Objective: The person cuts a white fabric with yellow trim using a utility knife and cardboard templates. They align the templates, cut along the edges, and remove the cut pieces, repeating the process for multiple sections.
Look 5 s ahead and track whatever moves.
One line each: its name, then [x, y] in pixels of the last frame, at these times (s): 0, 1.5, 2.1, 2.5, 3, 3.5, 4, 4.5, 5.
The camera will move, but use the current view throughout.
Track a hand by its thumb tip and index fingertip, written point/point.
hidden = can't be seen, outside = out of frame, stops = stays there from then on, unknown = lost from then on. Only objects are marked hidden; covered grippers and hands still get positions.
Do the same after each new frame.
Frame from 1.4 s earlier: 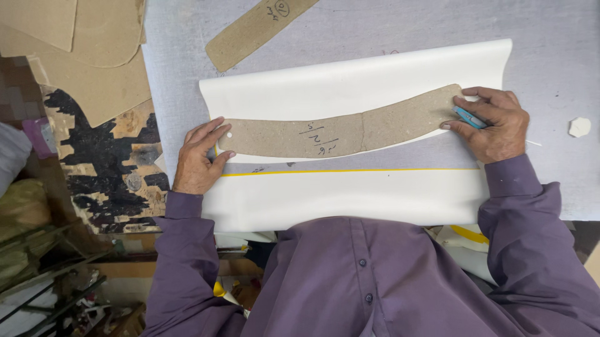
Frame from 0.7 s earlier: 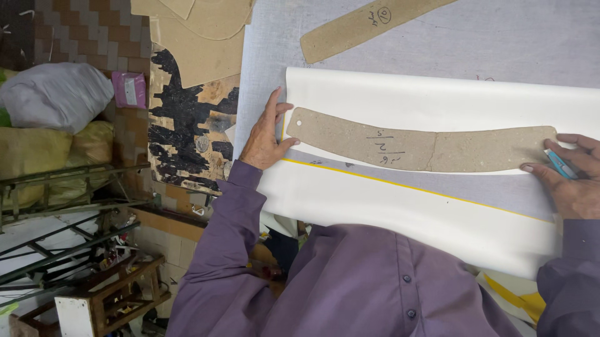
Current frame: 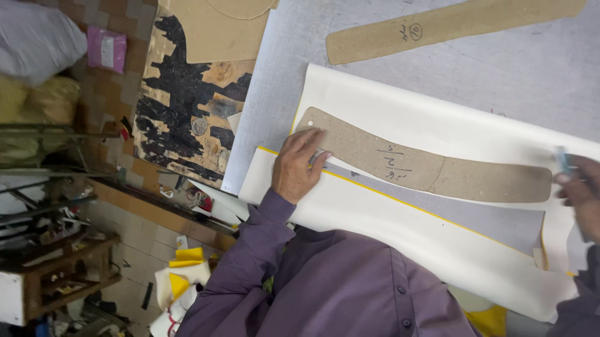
curved cardboard template: [427, 171] [427, 171] [427, 171] [427, 171] [427, 171] [427, 171] [427, 171] [417, 172] [414, 170]
blue utility knife: [563, 163] [340, 44] [297, 136] [306, 138] [436, 204] [566, 208] outside [578, 216] outside
left hand: [326, 152]/[321, 132] [319, 146]/[310, 131] [317, 112]/[341, 130] [329, 121]/[348, 130] [421, 149]/[452, 162] [460, 173]/[509, 179] [460, 165]/[512, 170] [327, 157]/[315, 120] [329, 151]/[318, 121]
right hand: [545, 171]/[533, 161] [318, 91]/[300, 88] [301, 144]/[294, 132] [317, 156]/[311, 140] [396, 193]/[388, 174] [508, 211]/[495, 195] outside [538, 210]/[564, 190] [555, 192]/[571, 176]

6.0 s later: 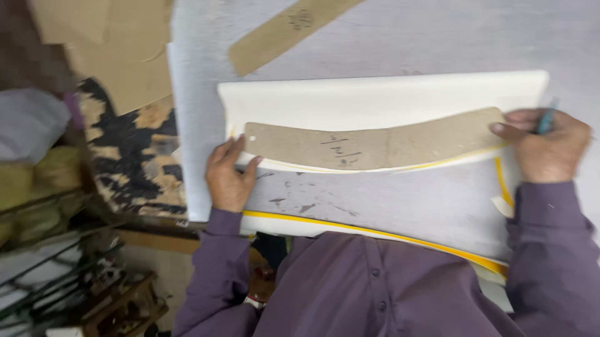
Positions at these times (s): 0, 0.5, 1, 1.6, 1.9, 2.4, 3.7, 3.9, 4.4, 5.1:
blue utility knife: [546, 120] [545, 118] [545, 116] [545, 129] [534, 106] [525, 120] [228, 120] [231, 119] [347, 136] [526, 103]
left hand: [258, 160]/[241, 138] [250, 162]/[233, 140] [258, 161]/[241, 139] [454, 145]/[461, 129] [507, 128]/[507, 111] [501, 127]/[501, 111] [269, 151]/[238, 130] [278, 150]/[239, 128] [292, 151]/[241, 124] [299, 155]/[253, 126]
right hand: [497, 129]/[510, 122] [488, 127]/[503, 122] [491, 125]/[512, 119] [539, 130]/[552, 106] [535, 119]/[538, 102] [526, 140]/[528, 120] [238, 128]/[232, 117] [237, 129]/[234, 121] [306, 139]/[298, 124] [469, 123]/[455, 106]

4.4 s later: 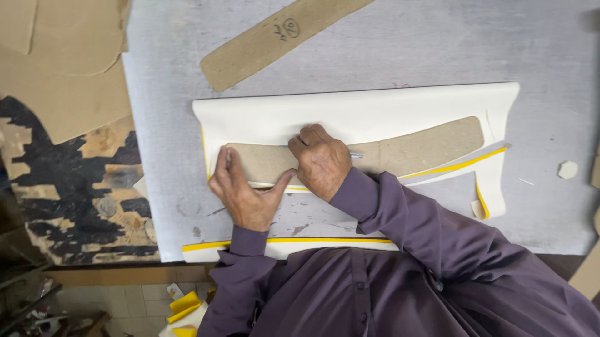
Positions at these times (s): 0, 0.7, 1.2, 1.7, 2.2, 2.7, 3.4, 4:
curved cardboard template: [366, 157] [366, 157] [366, 157] [374, 172] [229, 76] [163, 13] [553, 168] outside
blue utility knife: [351, 155] [513, 116] outside [500, 143] [484, 148] [490, 147] [538, 180] outside
left hand: [289, 174]/[230, 149] [293, 177]/[241, 149] [297, 177]/[243, 153] [283, 176]/[230, 147] [94, 173]/[80, 169] [101, 169]/[110, 161] [394, 268]/[395, 236] [467, 164]/[479, 140]
right hand: [305, 160]/[296, 146] [462, 135]/[450, 120] [590, 91]/[582, 86] [500, 143]/[508, 127] [485, 145]/[497, 131] [484, 138]/[506, 121] [504, 161]/[555, 122] outside

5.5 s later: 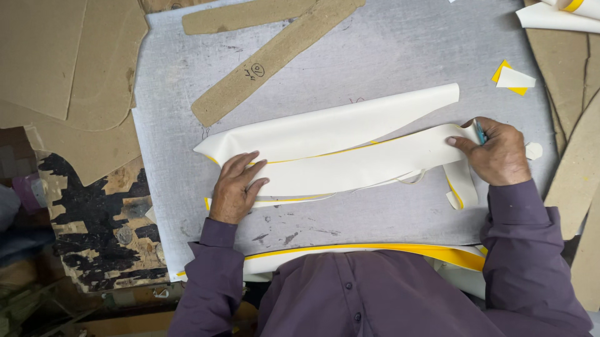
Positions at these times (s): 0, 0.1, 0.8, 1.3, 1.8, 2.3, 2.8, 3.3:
blue utility knife: [481, 135] [499, 140] [307, 176] [301, 177] [301, 182] [352, 214] [357, 195] [368, 217]
curved white fabric strip: [352, 169] [363, 170] [358, 179] [358, 183] [357, 192] [313, 217] [316, 189] [332, 191]
left hand: [265, 182]/[264, 163] [263, 182]/[261, 161] [239, 161]/[245, 147] [232, 152]/[238, 144] [248, 155]/[238, 131] [254, 160]/[243, 138] [321, 199]/[316, 184] [359, 245]/[321, 174]
right hand: [452, 142]/[467, 135] [463, 147]/[474, 140] [301, 188]/[305, 157] [293, 188]/[307, 164] [288, 195]/[298, 178] [327, 223]/[326, 212] [332, 206]/[336, 159] [366, 217]/[342, 197]

